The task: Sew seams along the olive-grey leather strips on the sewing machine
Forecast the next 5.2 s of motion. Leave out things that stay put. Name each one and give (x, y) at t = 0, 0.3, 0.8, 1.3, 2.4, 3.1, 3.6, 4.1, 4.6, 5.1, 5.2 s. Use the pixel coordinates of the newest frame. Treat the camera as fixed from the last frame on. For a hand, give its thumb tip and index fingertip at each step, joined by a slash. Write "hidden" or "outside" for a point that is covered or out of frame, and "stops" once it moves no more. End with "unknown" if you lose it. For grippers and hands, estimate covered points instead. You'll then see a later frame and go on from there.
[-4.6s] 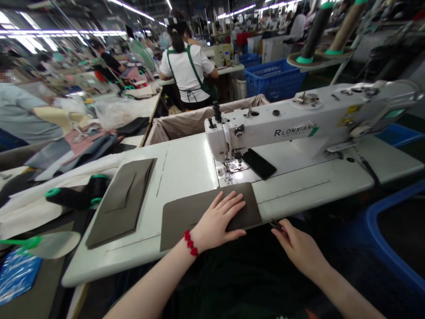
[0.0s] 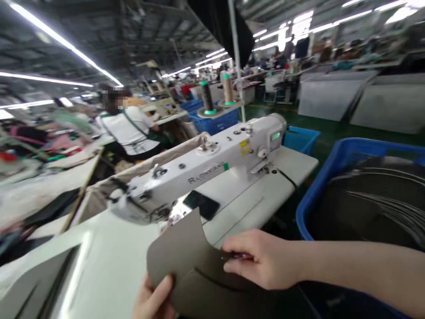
olive-grey leather strip: (196, 275) outside outside (158, 304) (157, 300) (153, 292) (151, 276) (147, 259) (141, 241) (136, 233) (135, 231)
small thread snips: (236, 256) (176, 281) hidden hidden hidden hidden hidden hidden hidden hidden hidden
left hand: (164, 271)/(157, 244) (118, 296)/(94, 280) (153, 299)/(147, 269) (166, 265)/(163, 241) (167, 264)/(163, 240) (167, 279)/(169, 253) (165, 274)/(167, 253) (163, 268)/(166, 250) (160, 263)/(162, 247) (158, 261)/(162, 245) (160, 259)/(161, 243)
right hand: (229, 273)/(229, 273) (176, 286)/(172, 284) (174, 249)/(164, 242) (184, 243)/(173, 236) stops

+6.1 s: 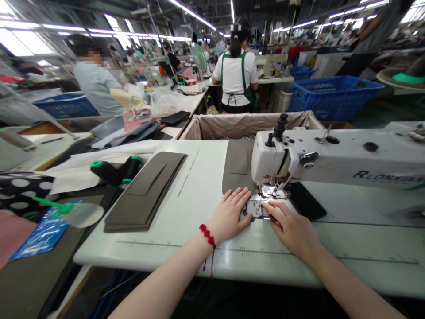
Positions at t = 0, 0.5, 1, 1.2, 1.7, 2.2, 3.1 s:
olive-grey leather strip: (238, 169) (228, 171) (189, 258) (189, 270) (210, 275) (221, 276) (217, 280)
small thread snips: hidden hidden (277, 223) (300, 242) (314, 307) (295, 296) (305, 296)
left hand: (252, 215)/(254, 193) (252, 209)/(244, 188) (239, 251)/(241, 215) (231, 295)/(254, 252) (262, 288)/(275, 275) (274, 289)/(279, 283) (238, 271)/(247, 263)
right hand: (277, 220)/(265, 204) (276, 219)/(264, 206) (277, 224)/(267, 211) (291, 240)/(285, 233) (310, 311)/(303, 305) (294, 304)/(297, 310) (299, 303)/(299, 304)

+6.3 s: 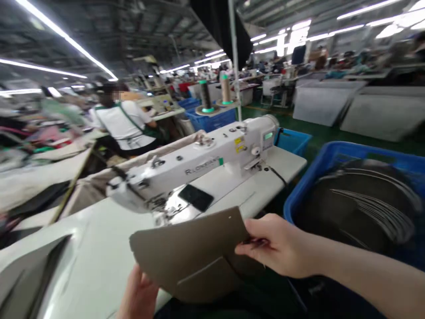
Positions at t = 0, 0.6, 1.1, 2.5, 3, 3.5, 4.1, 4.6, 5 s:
olive-grey leather strip: (196, 259) outside (150, 290) (148, 283) (145, 275) (143, 261) (141, 242) (133, 229) (129, 221)
left hand: (154, 293)/(142, 248) (108, 281)/(107, 258) (158, 258)/(155, 233) (159, 255)/(156, 230) (154, 254)/(159, 239) (159, 263)/(159, 235) (148, 252)/(161, 237) (149, 251)/(159, 238) (151, 245)/(155, 231)
right hand: (241, 255)/(239, 253) (165, 237)/(151, 230) (175, 234)/(162, 229) (178, 232)/(164, 229) stops

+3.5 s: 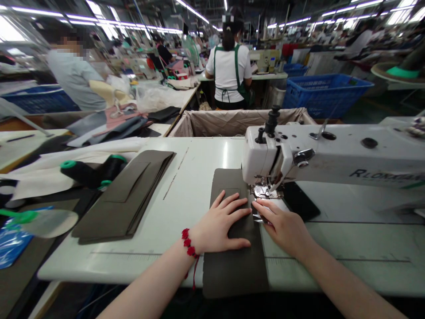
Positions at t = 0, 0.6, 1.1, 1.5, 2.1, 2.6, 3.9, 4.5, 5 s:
olive-grey leather strip: (233, 226) (233, 202) (230, 184) (229, 174) (229, 171) (228, 168) (229, 169) (188, 261) (219, 263)
small thread snips: hidden hidden hidden hidden hidden hidden (264, 218) (299, 246) outside
left hand: (249, 244)/(253, 211) (236, 219)/(254, 214) (239, 220)/(251, 214) (241, 214)/(248, 202) unknown
right hand: (268, 220)/(254, 204) (268, 220)/(254, 204) (269, 220)/(254, 204) (268, 220)/(254, 204) (268, 220)/(254, 205) (268, 220)/(254, 205) (268, 220)/(255, 205) (293, 243)/(281, 229) outside

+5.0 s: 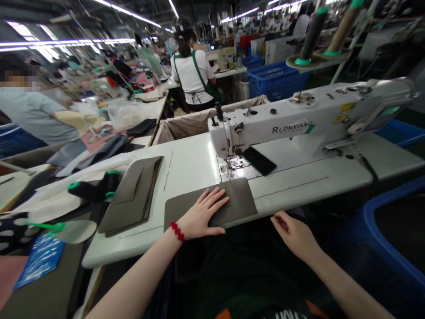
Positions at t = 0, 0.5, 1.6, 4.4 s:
olive-grey leather strip: (210, 209) (202, 211) (86, 166) (136, 186)
small thread snips: (281, 222) (256, 213) (244, 204) (278, 189)
left hand: (225, 233)/(230, 199) (182, 234)/(193, 221) (83, 203)/(94, 189) (222, 207)/(210, 190)
right hand: (275, 221)/(275, 224) (248, 215)/(241, 212) (234, 207)/(234, 205) (271, 192)/(268, 193)

